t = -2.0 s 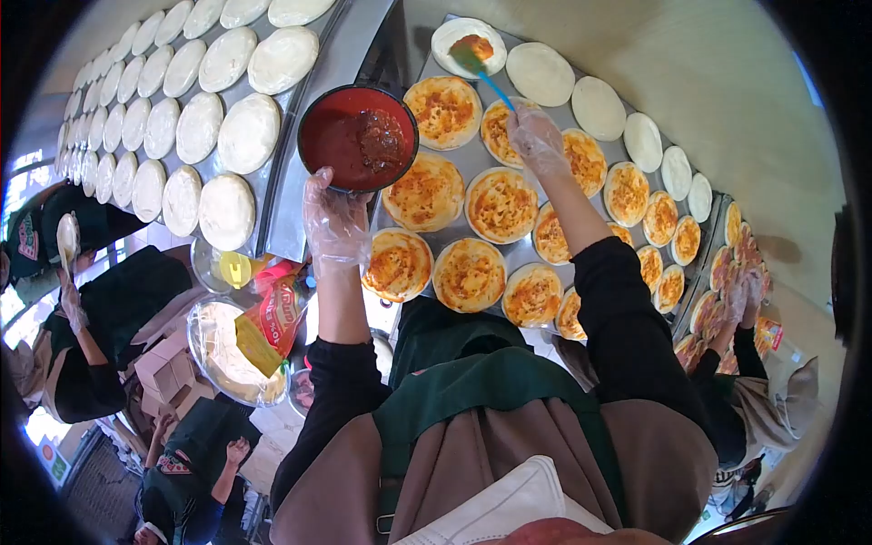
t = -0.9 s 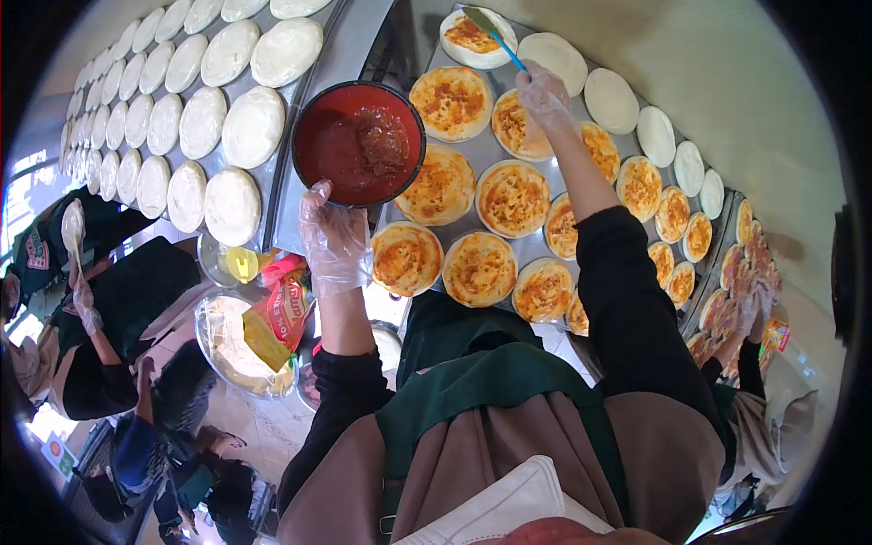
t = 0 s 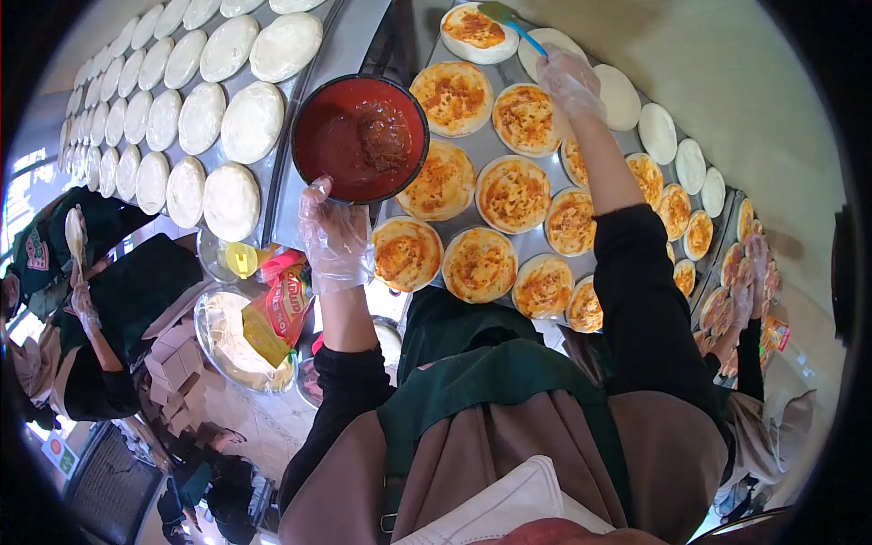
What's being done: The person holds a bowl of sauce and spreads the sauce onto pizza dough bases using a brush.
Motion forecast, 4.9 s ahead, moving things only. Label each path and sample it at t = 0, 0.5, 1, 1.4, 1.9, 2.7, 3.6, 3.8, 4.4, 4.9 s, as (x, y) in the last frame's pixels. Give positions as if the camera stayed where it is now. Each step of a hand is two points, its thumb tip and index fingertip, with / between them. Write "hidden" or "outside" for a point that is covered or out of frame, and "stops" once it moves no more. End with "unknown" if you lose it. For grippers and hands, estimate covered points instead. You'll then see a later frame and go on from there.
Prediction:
blue silicone spatula brush: (516, 29) (521, 36) (519, 36) (501, 52) (512, 63) (511, 60) (500, 74) (532, 77) (518, 68) (503, 80)
left hand: (324, 180)/(329, 156) (327, 180)/(333, 155) (331, 179)/(337, 154) (328, 185)/(333, 161) (323, 192)/(326, 160) (328, 187)/(334, 162) (313, 197)/(317, 163) (312, 198)/(316, 165) (321, 196)/(327, 170) (319, 193)/(326, 165)
right hand: (546, 59)/(546, 54) (550, 66)/(549, 66) (550, 67)/(545, 65) (537, 81)/(529, 78) (550, 84)/(552, 83) (553, 95)/(551, 92) (532, 115)/(536, 105) (560, 118)/(561, 110) (541, 114)/(542, 115) (531, 125)/(531, 127)

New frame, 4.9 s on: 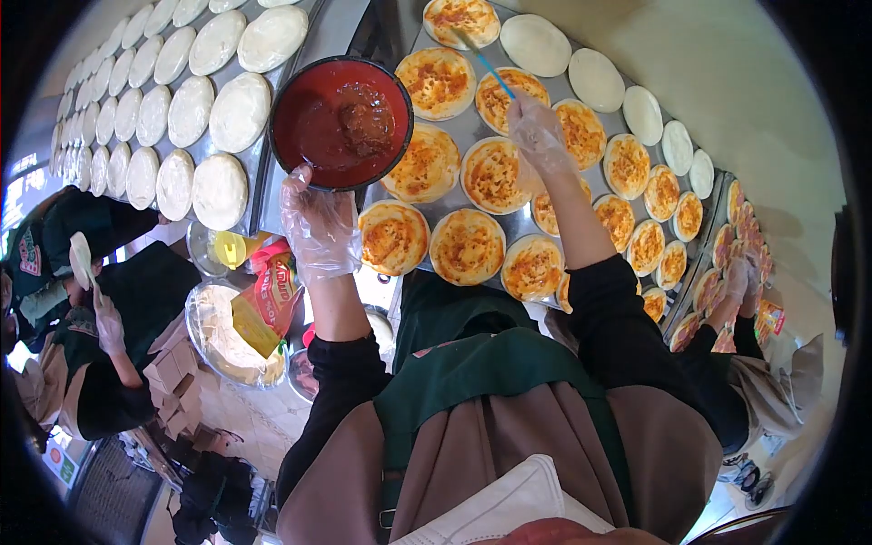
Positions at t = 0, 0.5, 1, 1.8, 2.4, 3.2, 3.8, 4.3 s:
red and black sauce bowl: (341, 123) (338, 124) (340, 112) (456, 40) (514, 47) (488, 35) (451, 89) (448, 99)
blue silicone spatula brush: (484, 61) (467, 46) (486, 17) (515, 52) (551, 99) (578, 65) (574, 71) (560, 60)
left hand: (302, 167)/(310, 142) (298, 168)/(306, 145) (306, 151)/(309, 128) (425, 40)/(423, 35) (499, 49)/(473, 33) (473, 30)/(462, 28) (420, 109)/(409, 94) (422, 130)/(410, 100)
right hand: (512, 104)/(513, 106) (503, 77)/(506, 74) (511, 46)/(510, 46) (569, 97)/(562, 88) (580, 131)/(567, 131) (599, 109)/(589, 105) (589, 113)/(589, 109) (583, 97)/(583, 95)

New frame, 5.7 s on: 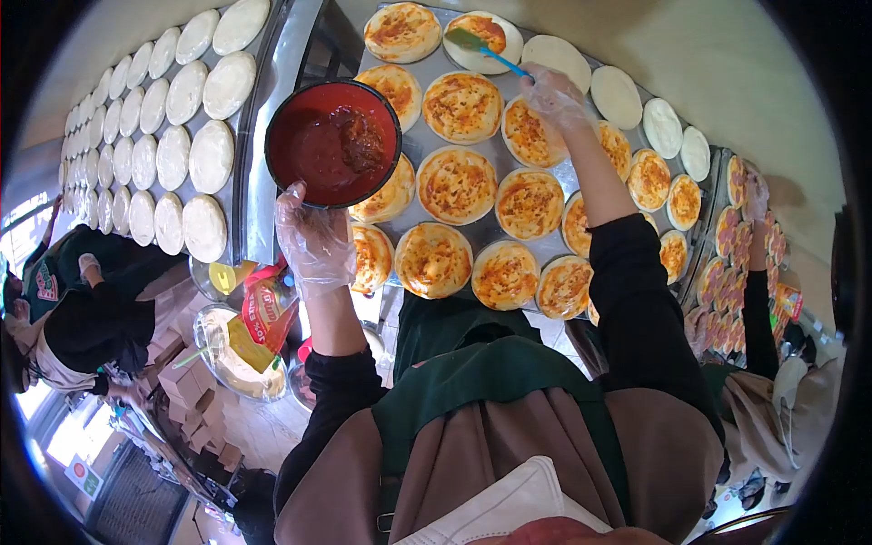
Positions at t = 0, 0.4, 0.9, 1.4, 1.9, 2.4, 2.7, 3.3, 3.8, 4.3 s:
red and black sauce bowl: (332, 143) (334, 146) (335, 148) (337, 147) (327, 149) (326, 157) (331, 152) (329, 157) (327, 162) (319, 162)
blue silicone spatula brush: (488, 52) (508, 73) (504, 76) (514, 48) (511, 48) (530, 51) (519, 64) (519, 51) (513, 71) (507, 66)
left hand: (298, 185)/(304, 153) (299, 189)/(306, 156) (299, 192)/(302, 158) (303, 192)/(308, 157) (293, 195)/(298, 164) stops
right hand: (526, 79)/(525, 77) (548, 104)/(546, 99) (545, 109)/(544, 104) (548, 79)/(548, 72) (549, 82)/(548, 76) (562, 78)/(563, 76) (561, 92)/(557, 91) (549, 83)/(549, 83) (541, 114)/(541, 111) (533, 107)/(531, 101)

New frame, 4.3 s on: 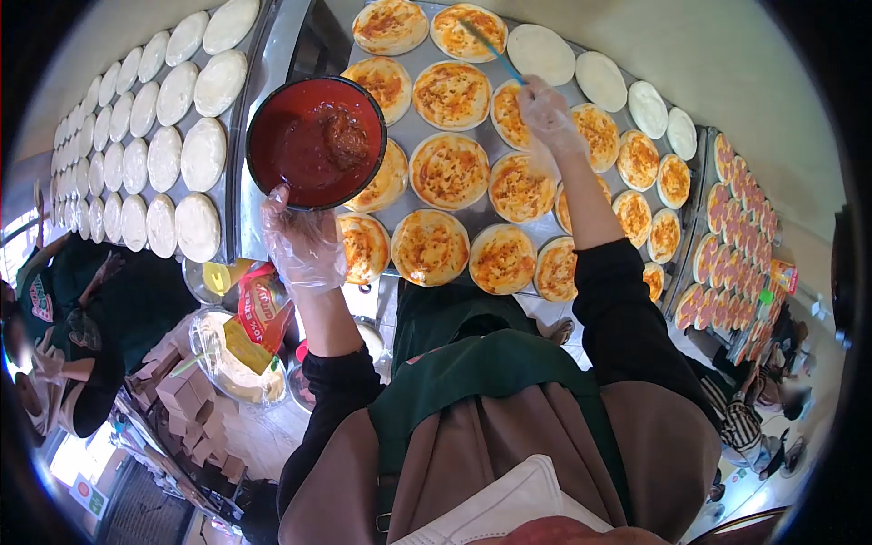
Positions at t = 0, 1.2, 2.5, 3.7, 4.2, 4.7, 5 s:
red and black sauce bowl: (316, 142) (484, 72) (524, 63) (479, 130) (479, 128) (467, 135) (470, 140)
blue silicone spatula brush: (495, 52) (546, 81) (595, 78) (558, 76) (565, 59) (583, 95) (582, 65)
left hand: (279, 190)/(282, 156) (450, 76)/(448, 65) (511, 58)/(499, 52) (463, 161)/(436, 134) (464, 160)/(436, 129) (451, 169)/(422, 138) (454, 179)/(423, 143)
right hand: (521, 89)/(519, 84) (602, 135)/(597, 127) (619, 120)/(607, 116) (586, 112)/(585, 105) (591, 91)/(590, 88) (609, 133)/(607, 127) (598, 102)/(596, 101)

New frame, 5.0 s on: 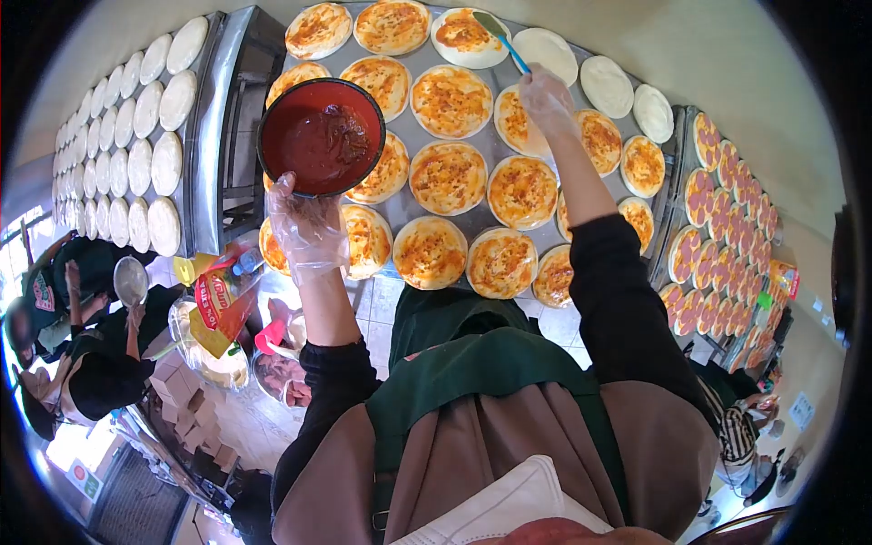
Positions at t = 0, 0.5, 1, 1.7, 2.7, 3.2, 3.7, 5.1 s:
red and black sauce bowl: (322, 136) (299, 151) (297, 152) (305, 148) (307, 144) (301, 144) (299, 139) (318, 167)
blue silicone spatula brush: (504, 40) (501, 38) (470, 49) (511, 57) (497, 40) (497, 38) (500, 70) (481, 45)
left hand: (290, 176)/(288, 145) (269, 194)/(268, 161) (264, 198)/(265, 165) (273, 192)/(272, 158) (275, 187)/(271, 154) (268, 187)/(272, 156) (264, 182)/(271, 150) (293, 218)/(285, 179)
right hand: (525, 77)/(527, 77) (522, 69)/(523, 68) (507, 74)/(507, 71) (554, 92)/(555, 83) (529, 73)/(530, 68) (515, 73)/(520, 73) (526, 120)/(531, 118) (509, 81)/(508, 81)

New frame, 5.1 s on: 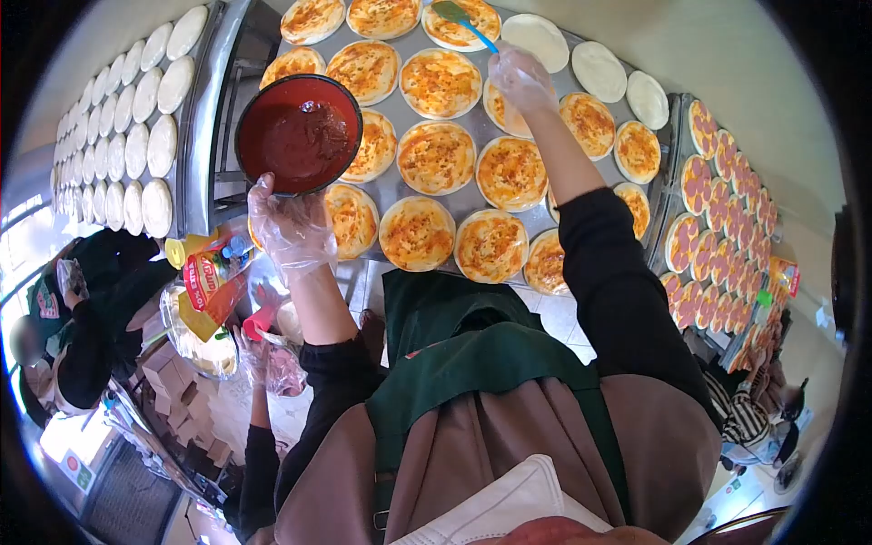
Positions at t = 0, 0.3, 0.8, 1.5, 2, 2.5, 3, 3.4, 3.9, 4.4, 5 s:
red and black sauce bowl: (298, 134) (317, 125) (409, 105) (493, 83) (523, 74) (545, 65) (494, 58) (467, 98) (436, 112) (426, 121) (413, 132)
blue silicone spatula brush: (467, 25) (472, 47) (505, 60) (560, 95) (559, 139) (566, 115) (585, 66) (559, 71) (562, 62) (564, 52) (544, 57)
left hand: (270, 179)/(268, 147) (286, 164)/(286, 138) (380, 130)/(374, 107) (460, 81)/(457, 78) (508, 69)/(476, 55) (529, 59)/(520, 53) (472, 49)/(464, 49) (433, 110)/(429, 98) (402, 135)/(392, 113) unknown
right hand: (496, 59)/(495, 60) (509, 79)/(511, 78) (540, 90)/(542, 89) (608, 148)/(599, 136) (588, 170)/(575, 174) (594, 151)/(578, 156) (606, 107)/(594, 103) (584, 112)/(584, 100) (583, 107)/(581, 95) (580, 94)/(580, 87) (576, 91)/(573, 83)

